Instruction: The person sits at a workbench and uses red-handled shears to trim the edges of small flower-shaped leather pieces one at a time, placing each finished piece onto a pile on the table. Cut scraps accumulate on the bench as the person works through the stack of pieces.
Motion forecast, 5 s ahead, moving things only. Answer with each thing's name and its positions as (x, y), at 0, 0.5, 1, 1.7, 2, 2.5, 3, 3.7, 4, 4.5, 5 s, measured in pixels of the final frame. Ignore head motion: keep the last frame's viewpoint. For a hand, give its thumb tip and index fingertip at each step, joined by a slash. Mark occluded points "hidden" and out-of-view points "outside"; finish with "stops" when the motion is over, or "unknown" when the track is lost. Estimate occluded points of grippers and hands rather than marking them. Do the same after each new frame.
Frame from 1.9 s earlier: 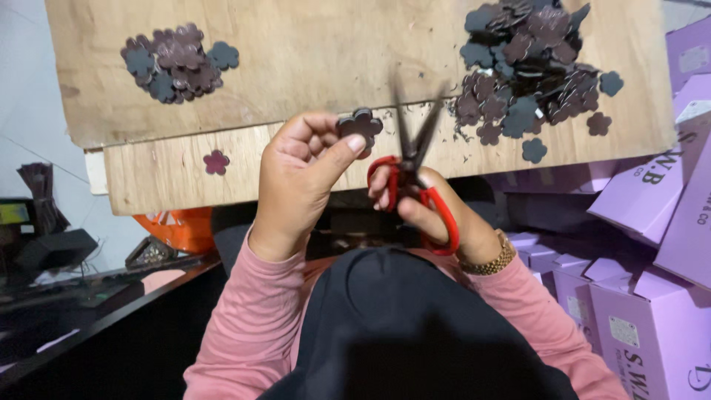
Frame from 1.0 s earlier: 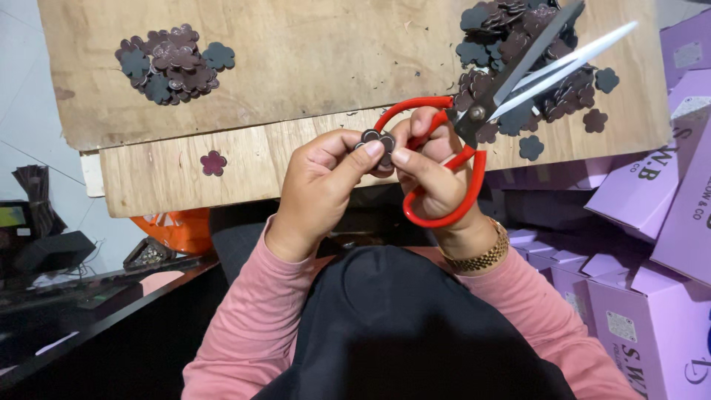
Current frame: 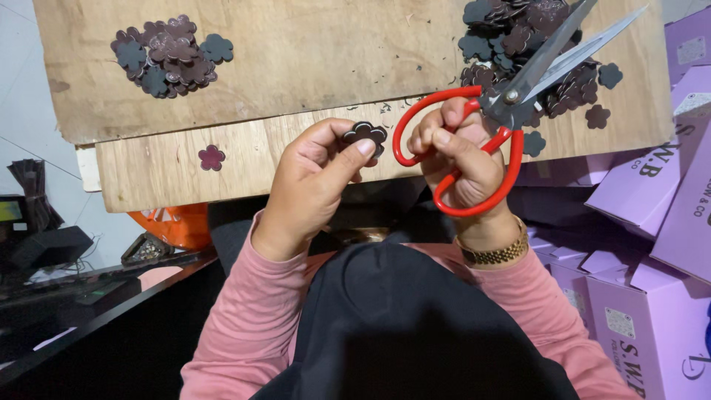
red-handled shears: (509, 101) (416, 154) (389, 174) (393, 172) (392, 172) (389, 172) (394, 168) (391, 170) stops
brown leather flower piece: (364, 140) (358, 136) (357, 134) (366, 133) (364, 133) (359, 130) (369, 120) (365, 123) (366, 123) (366, 124) (370, 116)
left hand: (367, 144)/(372, 137) (355, 138)/(358, 130) (360, 141)/(352, 111) (368, 142)/(344, 110) (367, 142)/(343, 111) (361, 141)/(336, 106) (367, 137)/(367, 135) (366, 143)/(362, 140) (363, 141)/(360, 138) (357, 138)/(355, 137) (358, 135)/(360, 130)
right hand: (441, 134)/(452, 118) (389, 187)/(389, 156) (370, 219)/(360, 171) (377, 216)/(364, 175) (377, 214)/(364, 171) (388, 210)/(382, 196) (388, 205)/(378, 188) (387, 210)/(379, 192) (387, 210)/(385, 197) (385, 210)/(382, 196) (400, 201)/(379, 208)

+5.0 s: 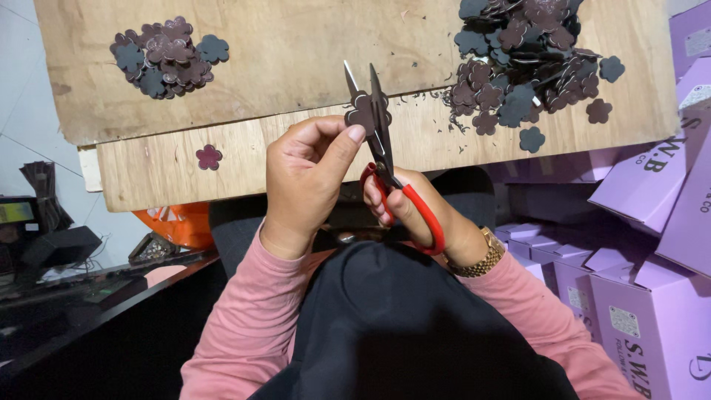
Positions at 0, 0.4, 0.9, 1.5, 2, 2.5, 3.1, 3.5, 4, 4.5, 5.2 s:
red-handled shears: (384, 167) (385, 165) (385, 165) (375, 180) (374, 181) (376, 179) (381, 174) (391, 164) (440, 108) (473, 94) (391, 151)
brown leather flower piece: (368, 113) (370, 117) (372, 112) (361, 134) (360, 140) (362, 133) (365, 134) (355, 108) (368, 120) (350, 119) (352, 121)
left hand: (356, 133)/(359, 127) (360, 136)/(361, 135) (363, 133)/(365, 132) (346, 149)/(343, 152) (346, 154)/(343, 157) (349, 150)/(347, 151) (359, 150)/(360, 149) (351, 131)/(353, 121) (365, 138)/(363, 123) (348, 123)/(354, 125) (351, 127)/(355, 118)
right hand: (398, 198)/(378, 206) (393, 204)/(373, 198) (392, 204)/(368, 197) (383, 229)/(370, 210) (383, 228)/(371, 212) (389, 219)/(376, 211) (387, 215)/(371, 204) (371, 200)/(373, 185) (382, 135)/(397, 120) (401, 123)/(418, 111) (370, 182)/(367, 157)

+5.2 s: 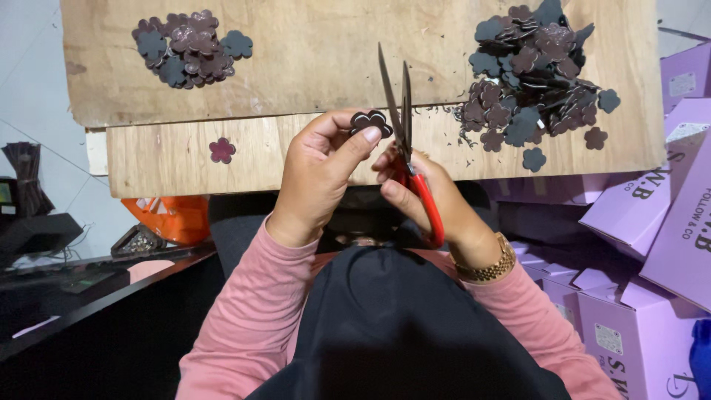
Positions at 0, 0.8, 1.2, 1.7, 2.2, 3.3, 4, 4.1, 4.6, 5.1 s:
red-handled shears: (405, 158) (394, 169) (394, 170) (394, 168) (392, 171) (394, 175) (391, 181) stops
left hand: (371, 132)/(374, 123) (365, 134)/(354, 99) (374, 133)/(353, 93) (375, 131)/(352, 90) (367, 136)/(342, 92) (373, 144)/(373, 146) (356, 137)/(358, 144) (358, 144)/(360, 151) (362, 151)/(364, 155) (362, 148)/(362, 153)
right hand: (384, 187)/(380, 162) (387, 204)/(368, 175) (385, 208)/(367, 177) (385, 197)/(373, 190) (389, 201)/(383, 202) (398, 208)/(385, 209) (401, 216)/(377, 209) (400, 218)/(382, 211) (402, 217)/(382, 216) (409, 214)/(382, 217)

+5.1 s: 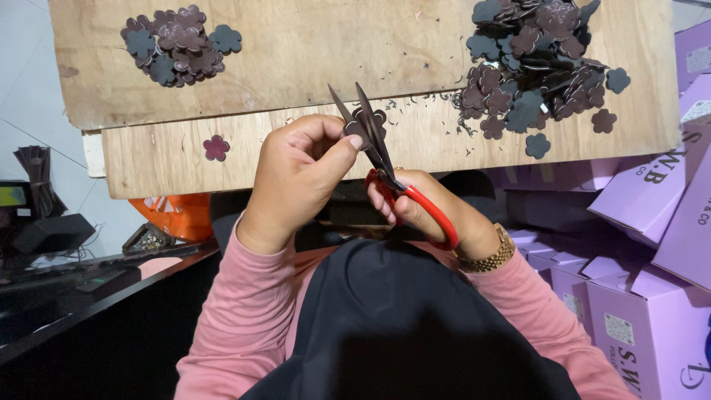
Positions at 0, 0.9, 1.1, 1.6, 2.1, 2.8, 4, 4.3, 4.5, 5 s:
red-handled shears: (386, 174) (384, 169) (384, 169) (433, 131) (424, 87) (457, 80) (443, 99) (446, 96) (449, 93) (464, 100)
brown leather flower piece: (366, 127) (372, 128) (369, 128) (369, 107) (346, 98) (378, 113) (387, 122) (399, 114) (402, 111) (400, 121)
left hand: (355, 141)/(355, 146) (363, 143)/(363, 146) (361, 142)/(363, 143) (362, 126)/(362, 118) (346, 114)/(357, 105) (358, 123)/(368, 133) (371, 122)/(371, 123) (385, 115)/(384, 117) (388, 112)/(388, 116) (391, 135)/(386, 126)
right hand: (403, 206)/(379, 210) (389, 213)/(375, 199) (382, 211)/(377, 197) (383, 155)/(395, 138) (367, 116)/(388, 102) (394, 110)/(412, 97) (387, 134)/(400, 112) (398, 125)/(402, 115) (400, 123)/(403, 115) (408, 133)/(409, 122)

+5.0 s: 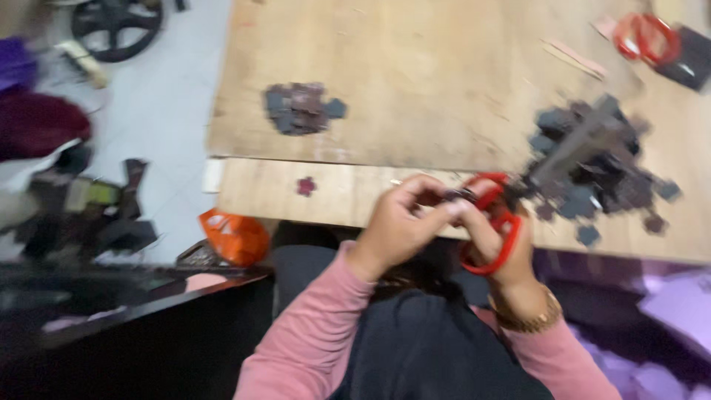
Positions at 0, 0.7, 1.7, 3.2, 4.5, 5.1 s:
red-handled shears: (518, 190) (516, 181) (513, 174) (517, 191) (520, 193) (511, 194)
brown leather flower piece: (460, 198) (463, 189) (460, 182) (443, 200) (442, 196) (435, 202)
left hand: (451, 208)/(447, 199) (453, 193)/(450, 194) (453, 186)/(448, 188) (421, 206)/(421, 193) (435, 206)/(432, 196) (432, 205)/(435, 198)
right hand: (465, 208)/(467, 199) (466, 194)/(465, 192) (466, 191)/(462, 188) (456, 205)/(465, 196) (458, 205)/(471, 199) (448, 216)/(463, 202)

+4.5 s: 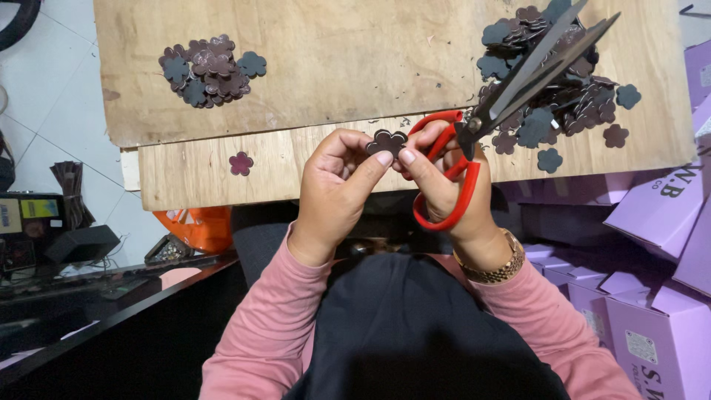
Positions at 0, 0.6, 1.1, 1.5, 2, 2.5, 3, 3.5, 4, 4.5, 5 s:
red-handled shears: (472, 127) (462, 129) (472, 123) (477, 124) (405, 190) (404, 191) (403, 193) (402, 185) (400, 190) (400, 195) (402, 199)
brown leather flower piece: (388, 146) (382, 154) (384, 153) (373, 148) (374, 146) (383, 153) (382, 156) (383, 147) (377, 137) (377, 155) (380, 160)
left hand: (383, 158)/(377, 148) (379, 158)/(382, 149) (382, 164)/(383, 137) (370, 152)/(369, 136) (366, 152)/(355, 120) (376, 161)/(354, 123) (375, 165)/(353, 126) (375, 160)/(356, 128) (368, 153)/(372, 152) (369, 170)/(367, 172) (369, 176)/(365, 185)
right hand: (407, 153)/(420, 143) (398, 167)/(412, 148) (407, 164)/(423, 147) (415, 162)/(426, 151) (386, 233)/(383, 200) (388, 234)/(390, 206) (391, 230)/(391, 211) (400, 218)/(393, 210) (401, 227)/(386, 216) (404, 234)/(390, 221) (421, 235)/(388, 233)

